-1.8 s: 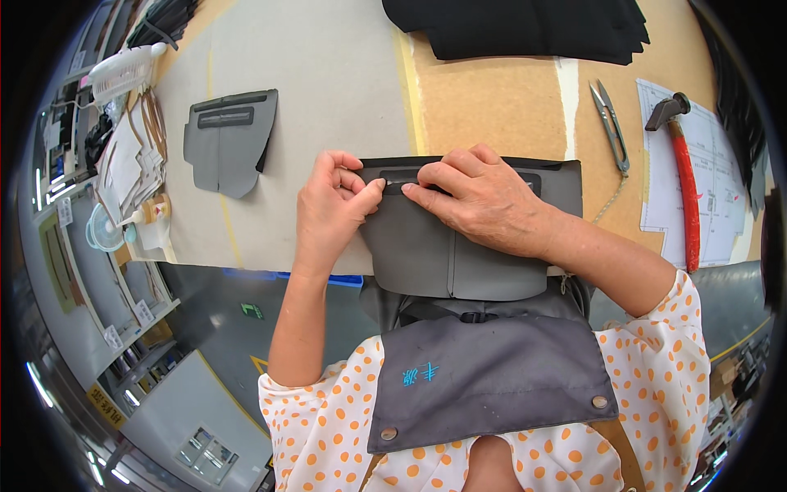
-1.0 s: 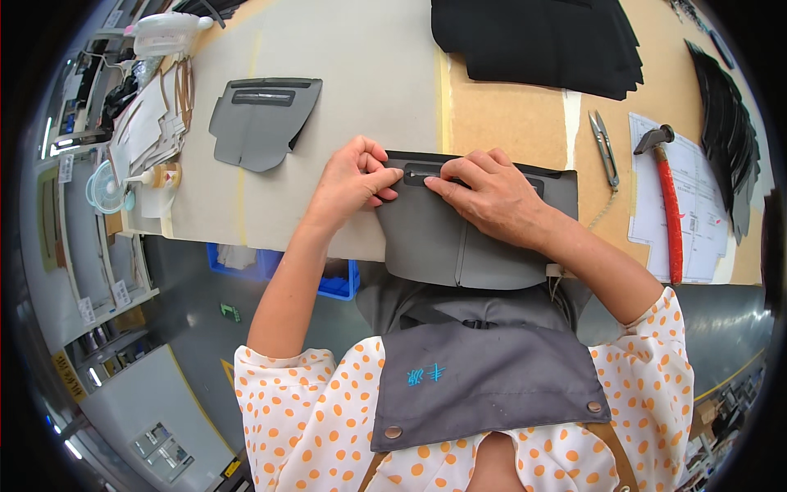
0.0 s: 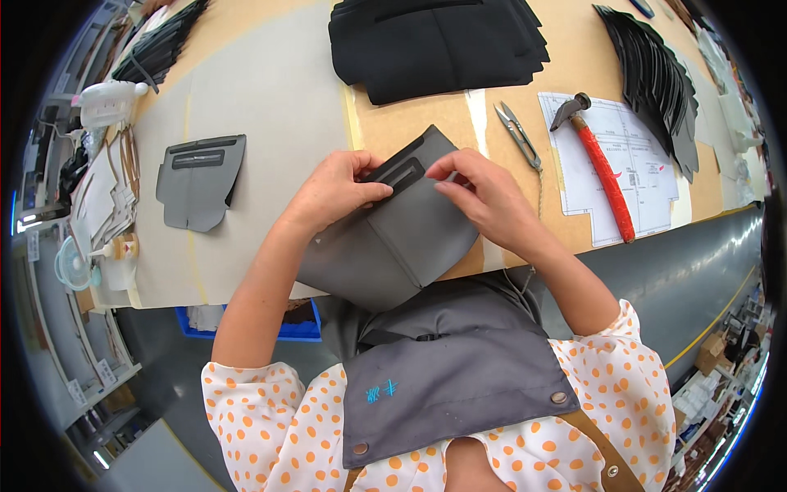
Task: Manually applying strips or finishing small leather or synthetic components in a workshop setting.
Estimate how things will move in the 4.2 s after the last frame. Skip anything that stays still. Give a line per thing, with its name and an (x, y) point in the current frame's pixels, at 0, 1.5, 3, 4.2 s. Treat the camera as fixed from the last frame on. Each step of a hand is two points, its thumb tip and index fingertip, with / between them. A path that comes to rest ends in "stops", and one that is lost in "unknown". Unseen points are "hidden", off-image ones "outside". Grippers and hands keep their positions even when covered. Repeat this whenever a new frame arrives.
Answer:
large gray leather panel with slot: (379, 231) (370, 226) (392, 224) (398, 221)
left hand: (389, 188)/(384, 183) (403, 188)/(395, 190) (426, 222)/(422, 196) (421, 219)/(421, 195)
right hand: (444, 187)/(442, 177) (419, 183)/(425, 173) (447, 163)/(457, 161) (444, 156)/(458, 147)

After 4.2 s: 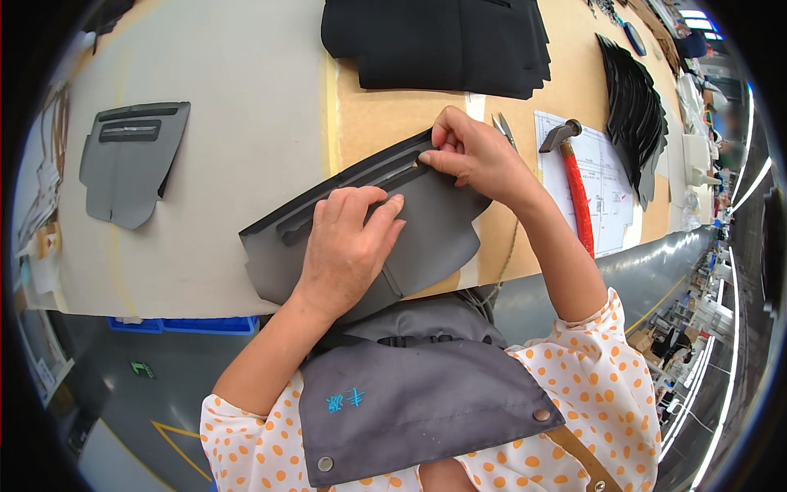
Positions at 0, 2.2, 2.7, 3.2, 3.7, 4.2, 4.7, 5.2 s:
large gray leather panel with slot: (373, 230) (401, 252) (401, 252) (401, 252) (364, 240) (364, 233) (366, 241) (372, 253)
right hand: (426, 157)/(441, 148) (511, 229)/(513, 197) (478, 264)/(474, 241) (463, 269)/(458, 248) (390, 228)/(384, 215) (392, 248)/(372, 228) (375, 229)/(376, 202) (386, 221)/(389, 214)

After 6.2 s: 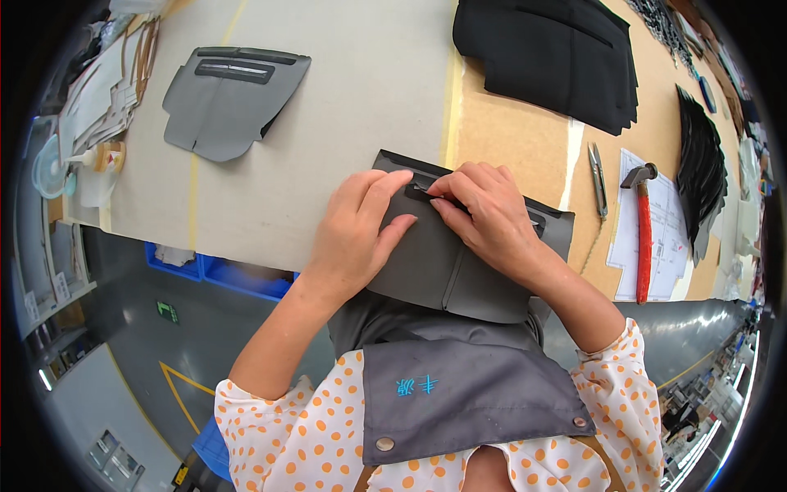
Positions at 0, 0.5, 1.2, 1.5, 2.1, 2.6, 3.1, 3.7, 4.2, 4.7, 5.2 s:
large gray leather panel with slot: (462, 241) (466, 241) (451, 232) (452, 233) (452, 233) (453, 234) (451, 233) (448, 232) stops
left hand: (407, 219)/(406, 178) (397, 222)/(414, 197) (378, 214)/(401, 187) (378, 216)/(401, 187) (378, 212)/(402, 182) (369, 221)/(397, 185) (365, 220)/(393, 185) (382, 216)/(401, 183) (378, 225)/(415, 191) (389, 228)/(414, 191) (390, 228)/(423, 194)
right hand: (440, 205)/(440, 196) (444, 205)/(437, 193) (438, 201)/(419, 183) (443, 206)/(417, 184) (444, 211)/(421, 183) (443, 211)/(419, 183) (443, 211)/(416, 183) (444, 202)/(433, 183) (461, 213)/(432, 191) (457, 210)/(450, 192) (472, 217)/(444, 197)

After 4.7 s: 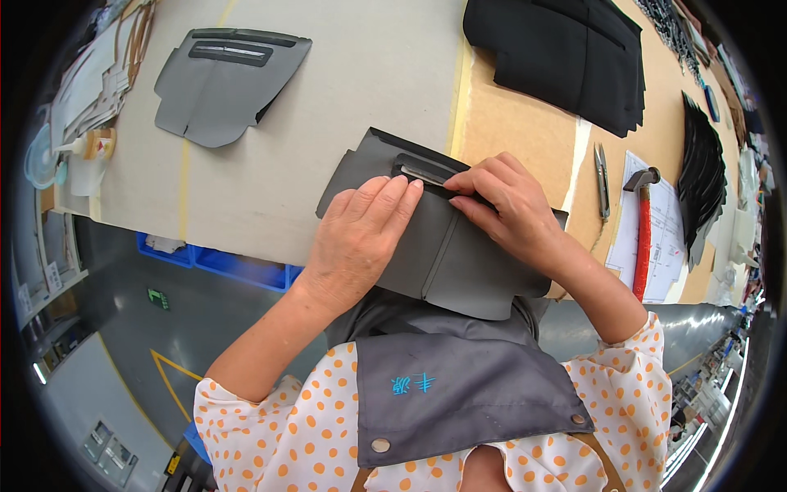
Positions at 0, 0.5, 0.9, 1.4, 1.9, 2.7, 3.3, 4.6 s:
left hand: (388, 219)/(416, 183) (389, 220)/(425, 185) (404, 224)/(428, 186) (409, 228)/(437, 189) (409, 232)/(440, 195) (418, 235)/(447, 199) (425, 241)/(456, 203) (422, 242)/(460, 205)
right hand: (460, 203)/(453, 185) (474, 211)/(447, 190) (474, 213)/(449, 190) (476, 209)/(468, 194) (485, 222)/(464, 199) (491, 226)/(473, 205) (490, 233)/(473, 205) (498, 228)/(479, 210)

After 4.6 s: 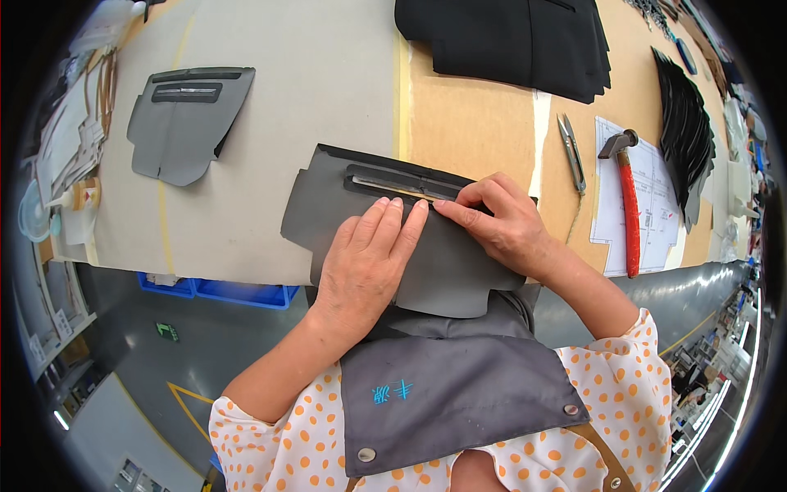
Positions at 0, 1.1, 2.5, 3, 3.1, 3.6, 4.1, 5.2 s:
left hand: (390, 244)/(420, 203) (394, 246)/(430, 206) (428, 254)/(457, 217) (436, 258)/(465, 219) (437, 258)/(466, 219) (444, 258)/(471, 222) (448, 261)/(475, 223) (418, 264)/(450, 239)
right hand: (467, 219)/(441, 205) (475, 224)/(456, 206) (494, 238)/(475, 216) (495, 234)/(483, 221) (497, 235)/(484, 222) (507, 238)/(492, 221) (510, 248)/(491, 223) (511, 236)/(493, 217)

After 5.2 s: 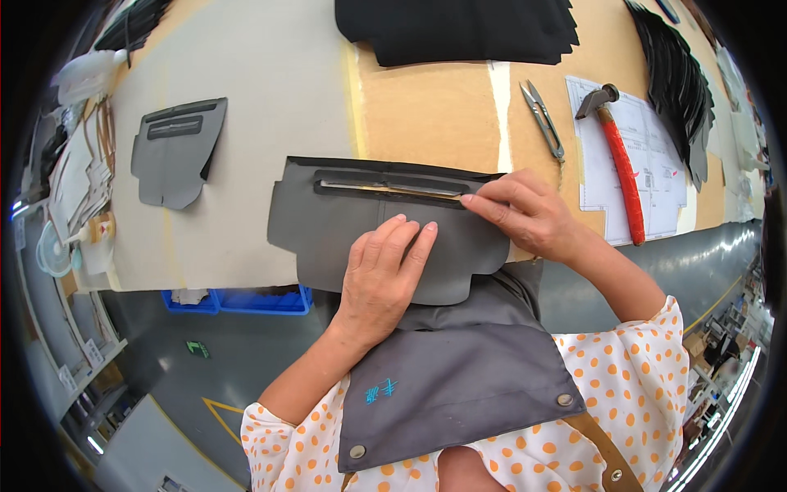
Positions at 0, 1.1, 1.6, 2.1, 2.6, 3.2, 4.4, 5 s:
large gray leather panel with slot: (384, 230) (395, 172) (395, 173) (391, 171) (390, 172) (391, 173) (383, 172) (384, 173)
left hand: (402, 255)/(428, 226) (312, 211)/(314, 182) (332, 252)/(329, 226) (332, 254)/(331, 225) (330, 254)/(330, 225) (308, 260)/(326, 226) (315, 257)/(338, 223) (328, 259)/(343, 221)
right hand: (493, 216)/(466, 198) (400, 229)/(396, 218) (367, 220)/(372, 213) (372, 224)/(350, 217) (378, 234)/(349, 221) (377, 238)/(349, 221) (393, 231)/(358, 220) (395, 227)/(373, 215)

